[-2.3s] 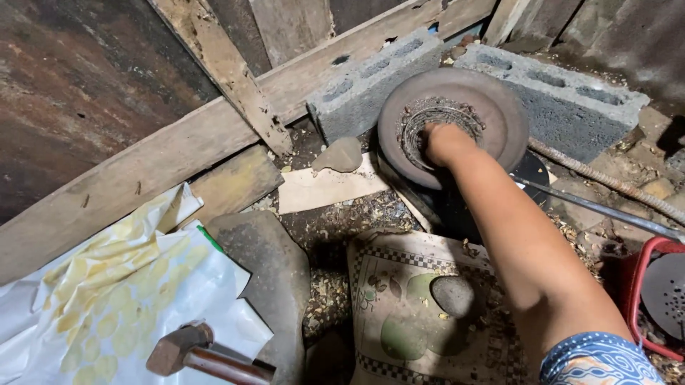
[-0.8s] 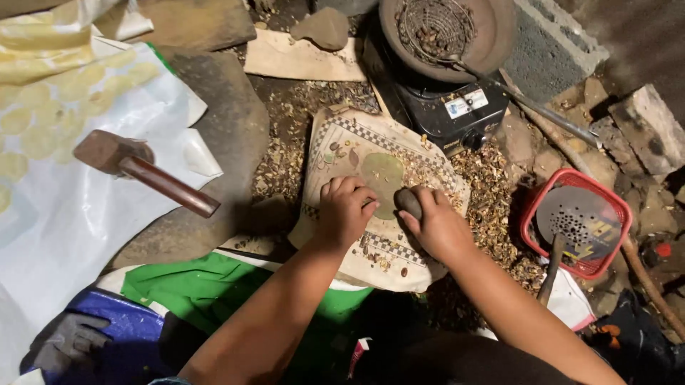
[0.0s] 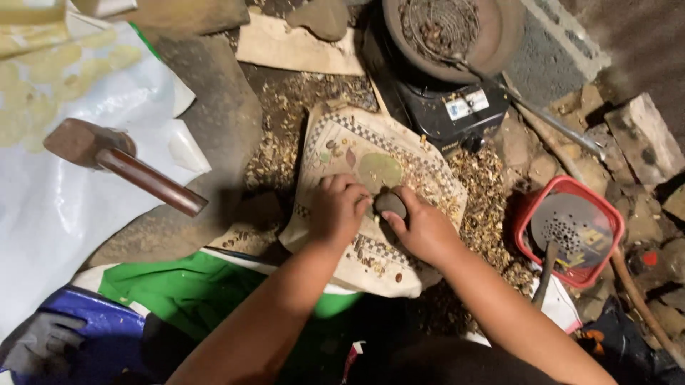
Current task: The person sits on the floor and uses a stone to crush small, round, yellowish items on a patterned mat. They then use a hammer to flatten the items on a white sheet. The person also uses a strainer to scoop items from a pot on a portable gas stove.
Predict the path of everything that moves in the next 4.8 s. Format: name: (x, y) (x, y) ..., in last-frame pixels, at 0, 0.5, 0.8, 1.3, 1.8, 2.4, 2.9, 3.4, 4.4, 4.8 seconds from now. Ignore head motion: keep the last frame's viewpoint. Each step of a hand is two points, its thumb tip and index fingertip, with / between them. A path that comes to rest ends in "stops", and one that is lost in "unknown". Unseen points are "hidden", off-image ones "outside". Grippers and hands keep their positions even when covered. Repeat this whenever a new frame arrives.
round grey stone: (391, 204) (394, 188) (383, 189) (373, 195) (375, 202) (377, 181) (375, 191) (373, 187) (376, 177) (378, 197)
left hand: (368, 203)/(365, 195) (358, 203)/(358, 197) (357, 197)/(356, 193) (352, 205)/(351, 188) (353, 201)/(352, 196) (357, 196)/(354, 180) (355, 197)/(350, 192) (350, 196)/(352, 186) (349, 197)/(348, 190) (359, 197)/(352, 192)
right hand: (388, 219)/(393, 194) (391, 196)/(398, 174) (383, 200)/(387, 178) (369, 208)/(377, 178) (373, 217)/(374, 191) (375, 195)/(380, 165) (377, 204)/(379, 182) (372, 203)/(373, 175) (374, 188)/(380, 167) (381, 210)/(382, 187)

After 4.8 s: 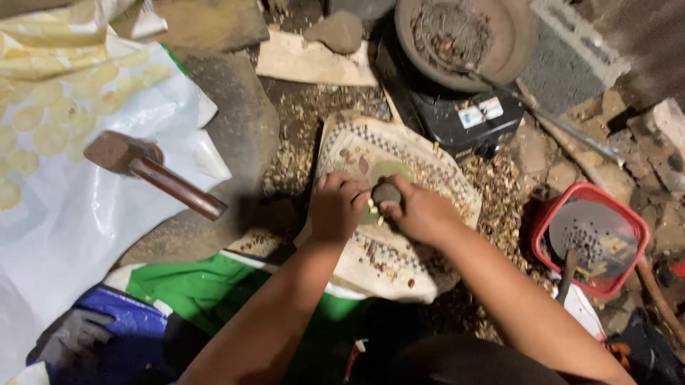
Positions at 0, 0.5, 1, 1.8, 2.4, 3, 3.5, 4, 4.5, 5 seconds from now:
round grey stone: (387, 195) (387, 177) (374, 179) (378, 174) (425, 144) stops
handful of yellowish seeds: (375, 211) (375, 211) (375, 211) (375, 211) (375, 211) (375, 211) (391, 189) (389, 192) (409, 202) (296, 176)
left hand: (369, 195)/(362, 191) (351, 181)/(351, 185) (352, 186)/(356, 166) (353, 200)/(353, 173) (350, 194)/(358, 172) (366, 184)/(366, 183) (353, 182)/(345, 193) (381, 193)/(382, 188) (384, 184)/(389, 186) (314, 148)/(331, 141)
right hand: (390, 208)/(391, 185) (386, 187)/(393, 166) (376, 192)/(380, 166) (381, 189)/(382, 163) (387, 219)/(392, 200) (379, 225)/(392, 211) (393, 192)/(391, 193) (403, 191)/(400, 195) (399, 208)/(387, 200) (467, 184)/(462, 175)

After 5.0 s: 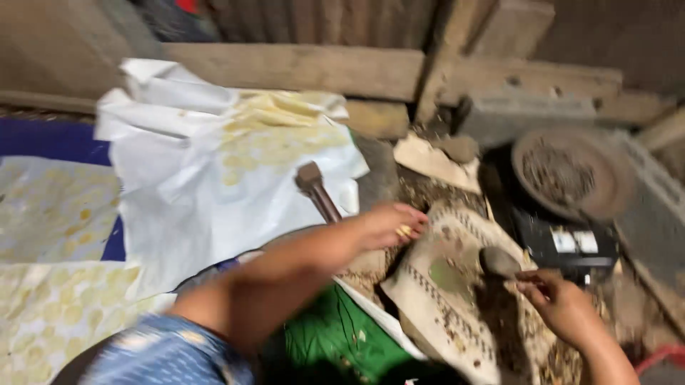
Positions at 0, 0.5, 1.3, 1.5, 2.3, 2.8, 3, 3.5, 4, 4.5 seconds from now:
hammer with brown handle: (318, 190) (318, 190) (257, 159) (249, 121) (252, 146) (255, 163) (254, 172) (227, 150) (246, 182) (229, 180)
left hand: (415, 222)/(425, 222) (225, 192)/(231, 189) (256, 190)/(254, 187) (260, 189)/(256, 186) (247, 182)/(251, 176) (236, 191)/(235, 186) (232, 194)/(230, 191) (247, 198)/(246, 195) (231, 199)/(230, 191) (230, 199)/(228, 194)
right hand: (524, 284)/(521, 279) (338, 226)/(351, 213) (268, 166)/(279, 172) (260, 147)/(261, 165) (258, 164)/(273, 174) (261, 176)/(278, 167) (264, 185)/(281, 178) (240, 164)/(256, 161) (259, 199)/(275, 192) (251, 190)/(262, 191)

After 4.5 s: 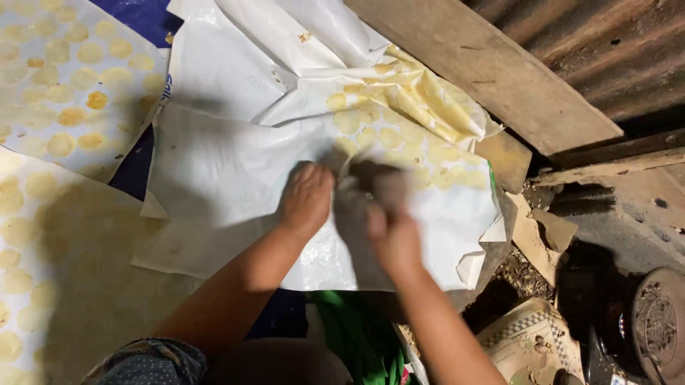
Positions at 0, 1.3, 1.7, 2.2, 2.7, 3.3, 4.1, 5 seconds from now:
hammer with brown handle: (381, 195) (425, 251) (427, 249) (443, 263) (675, 246) (614, 224) (468, 215) (526, 215)
white plastic sheet with yellow discs: (316, 141) (313, 118) (314, 116) (414, 158) stops
handful of yellowish seeds: hidden hidden (252, 196) (364, 182) hidden hidden hidden hidden
left hand: (334, 184)/(334, 176) (259, 150)/(264, 147) (242, 185)/(247, 177) (371, 176)/(377, 172) (445, 202)/(447, 200) (439, 200)/(446, 190) (422, 216)/(434, 209) (408, 226)/(421, 220)
right hand: (387, 212)/(395, 216) (410, 259)/(428, 261) (410, 259)/(433, 259) (428, 275)/(442, 277) (608, 247)/(606, 247) (580, 228)/(585, 232) (455, 226)/(469, 233) (506, 226)/(509, 235)

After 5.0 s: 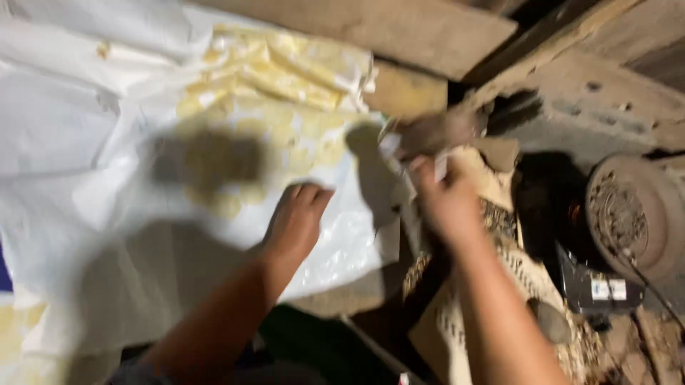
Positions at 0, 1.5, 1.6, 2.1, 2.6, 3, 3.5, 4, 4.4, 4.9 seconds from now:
hammer with brown handle: (432, 150) (401, 187) stops
long-handled wire strainer: (619, 216) (619, 216) (619, 216) (623, 235) (634, 264) outside outside outside outside outside
left hand: (323, 208)/(334, 197) (315, 199)/(324, 189) (342, 215)/(354, 203) (572, 318)/(545, 311) (620, 349)/(614, 354) (664, 345)/(642, 339) (653, 335)/(638, 327) (651, 332)/(637, 325) (652, 338)/(636, 329) (636, 327)/(619, 321)
right hand: (415, 170)/(429, 175) (667, 350)/(675, 349) (655, 375)/outside (660, 384)/(644, 367) outside outside (645, 321)/(647, 302) (669, 330)/(659, 318) (629, 312)/(623, 298) (649, 321)/(655, 308)

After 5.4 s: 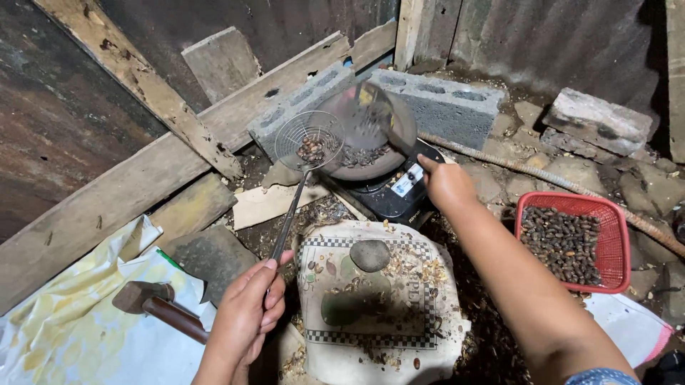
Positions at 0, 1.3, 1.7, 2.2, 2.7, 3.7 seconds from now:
long-handled wire strainer: (310, 142) (361, 166) (361, 166) (366, 149) stops
perforated metal skimmer: (364, 115) (582, 221) stops
left hand: (269, 265)/(291, 255) (330, 314)/(335, 304) (359, 319)/(361, 307) (358, 319)/(359, 306) (378, 330)/(385, 314) (360, 317)/(366, 317)
right hand: (428, 176)/(422, 161) (406, 321)/(400, 315) (397, 250)/(404, 241) (444, 210)/(444, 207) (402, 160)/(407, 154) (372, 157)/(367, 152)

